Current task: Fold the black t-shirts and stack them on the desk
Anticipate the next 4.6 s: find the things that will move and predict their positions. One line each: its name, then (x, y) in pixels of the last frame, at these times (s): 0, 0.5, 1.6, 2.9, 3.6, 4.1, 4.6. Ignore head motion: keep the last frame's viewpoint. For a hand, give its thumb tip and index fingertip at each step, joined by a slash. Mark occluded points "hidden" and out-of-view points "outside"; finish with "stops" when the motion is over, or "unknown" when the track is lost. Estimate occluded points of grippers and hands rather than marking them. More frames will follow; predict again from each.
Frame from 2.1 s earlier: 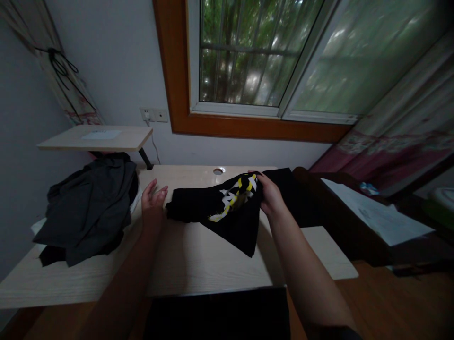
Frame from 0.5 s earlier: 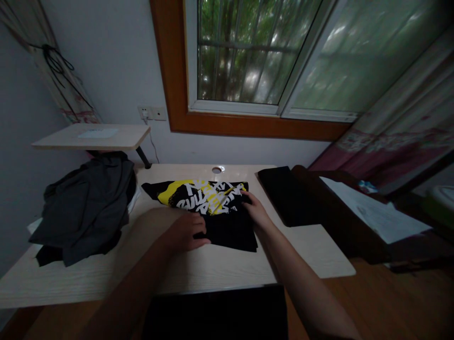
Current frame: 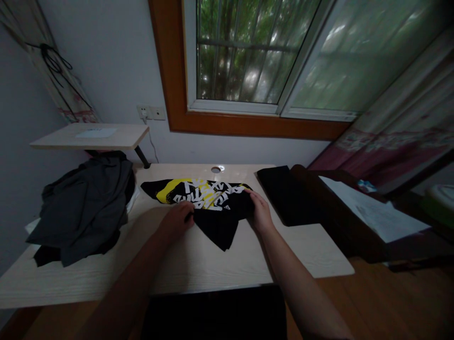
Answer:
left hand: (190, 216)/(194, 214) (156, 193)/(154, 193) (186, 217)/(197, 208) (164, 194)/(165, 195) (180, 205)/(182, 199) (177, 205)/(184, 201) (191, 218)/(190, 212)
right hand: (251, 195)/(246, 190) (253, 195)/(250, 188) (243, 205)/(238, 193) (273, 190)/(274, 194) (212, 224)/(210, 202) (197, 221)/(195, 215) (219, 183)/(215, 181)

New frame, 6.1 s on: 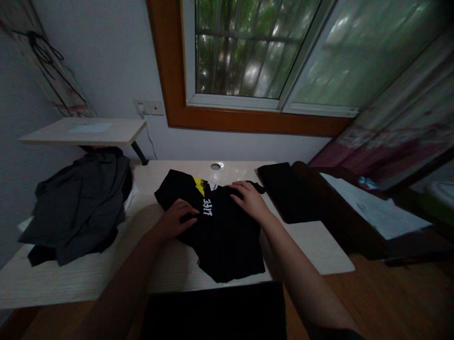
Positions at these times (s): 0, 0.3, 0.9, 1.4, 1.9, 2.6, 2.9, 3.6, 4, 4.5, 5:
black t-shirt with white and yellow print: (219, 225) (218, 225) (225, 218) (224, 219) (214, 225) (203, 236) (203, 236) (200, 232) (202, 233) (205, 233) (207, 235)
left hand: (195, 220)/(199, 214) (196, 228)/(200, 222) (188, 209)/(192, 203) (207, 237)/(213, 224) (187, 212)/(189, 211) (183, 206)/(181, 197) (186, 209)/(186, 201) (134, 190)/(131, 191) (125, 196)/(115, 193) (174, 203)/(181, 202) (185, 210)/(182, 216)
right hand: (233, 195)/(229, 187) (223, 197)/(221, 189) (260, 175)/(258, 180) (243, 196)/(233, 189) (240, 209)/(238, 205) (228, 213)/(222, 210) (220, 205)/(216, 196) (274, 183)/(268, 185) (272, 187)/(271, 196) (227, 205)/(225, 203) (235, 210)/(237, 214)

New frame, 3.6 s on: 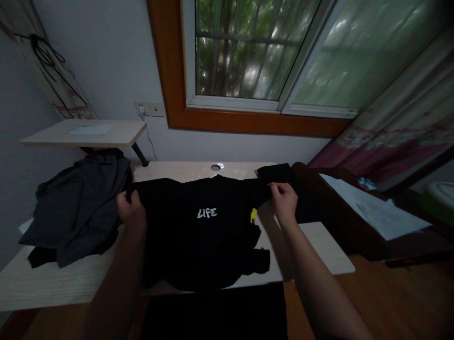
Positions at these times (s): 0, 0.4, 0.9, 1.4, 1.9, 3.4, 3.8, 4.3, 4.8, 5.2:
left hand: (135, 192)/(132, 192) (126, 197)/(116, 194) (175, 204)/(182, 203) (186, 211)/(182, 217) (180, 210)/(176, 215) (164, 199)/(163, 190) (165, 201)/(165, 193) (166, 204)/(165, 195) (172, 189)/(171, 188) (171, 191)/(169, 190)
right hand: (274, 184)/(269, 186) (272, 188)/(272, 197) (228, 206)/(226, 204) (235, 211)/(237, 215) (233, 202)/(234, 207) (230, 197)/(227, 196) (232, 197)/(228, 196) (235, 198)/(232, 196) (235, 195)/(232, 193) (230, 184)/(228, 178)

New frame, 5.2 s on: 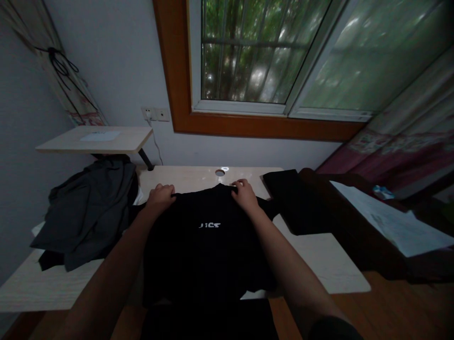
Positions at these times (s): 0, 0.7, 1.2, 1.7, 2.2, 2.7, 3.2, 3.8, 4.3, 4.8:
black t-shirt with white and yellow print: (206, 245) (205, 244) (204, 243) (204, 243) (204, 242) (203, 236) (199, 227) (202, 223) (202, 216) (202, 215)
left hand: (175, 197)/(173, 195) (173, 195)/(171, 187) (168, 195)/(172, 191) (165, 193)/(170, 190) (184, 202)/(183, 197) (184, 195)/(181, 186) (184, 186)/(184, 178) (186, 207)/(186, 203) (179, 203)/(179, 194) (178, 201)/(179, 193)
right hand: (234, 191)/(232, 185) (235, 191)/(234, 186) (237, 193)/(235, 191) (230, 194)/(228, 188) (229, 193)/(229, 186) (235, 195)/(234, 193) (244, 205)/(245, 197) (246, 194)/(246, 186) (245, 186)/(243, 179) (243, 199)/(239, 192)

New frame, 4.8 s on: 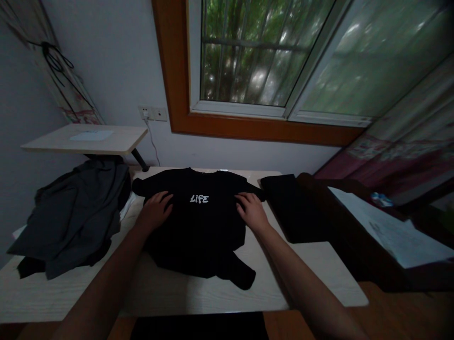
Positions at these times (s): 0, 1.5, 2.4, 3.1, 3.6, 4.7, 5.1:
black t-shirt with white and yellow print: (196, 220) (196, 218) (197, 215) (201, 210) (203, 208) (203, 209) (203, 204)
left hand: (171, 205)/(173, 196) (160, 208)/(164, 205) (165, 209)/(168, 199) (168, 210)/(172, 205) (168, 213)/(172, 212) (165, 210)/(169, 208) (165, 209)/(168, 202)
right hand: (239, 204)/(235, 197) (242, 202)/(236, 193) (243, 209)/(242, 207) (245, 201)/(243, 195) (246, 198)/(243, 190) (245, 211)/(244, 208) (247, 206)/(243, 200)

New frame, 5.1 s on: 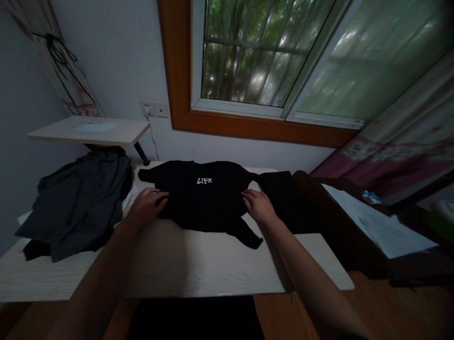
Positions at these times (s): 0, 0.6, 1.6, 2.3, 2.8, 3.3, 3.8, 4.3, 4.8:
black t-shirt with white and yellow print: (203, 196) (203, 195) (202, 191) (202, 192) (201, 195) (200, 209) (201, 212) (202, 216) (203, 217)
left hand: (165, 200)/(169, 194) (168, 200)/(171, 190) (161, 208)/(166, 185) unknown
right hand: (245, 199)/(241, 194) (244, 199)/(243, 189) (230, 209)/(229, 209) (236, 203)/(234, 207) (242, 205)/(240, 202) (253, 212)/(247, 214) (249, 230)/(246, 225) (252, 225)/(251, 228) (249, 214)/(243, 208)

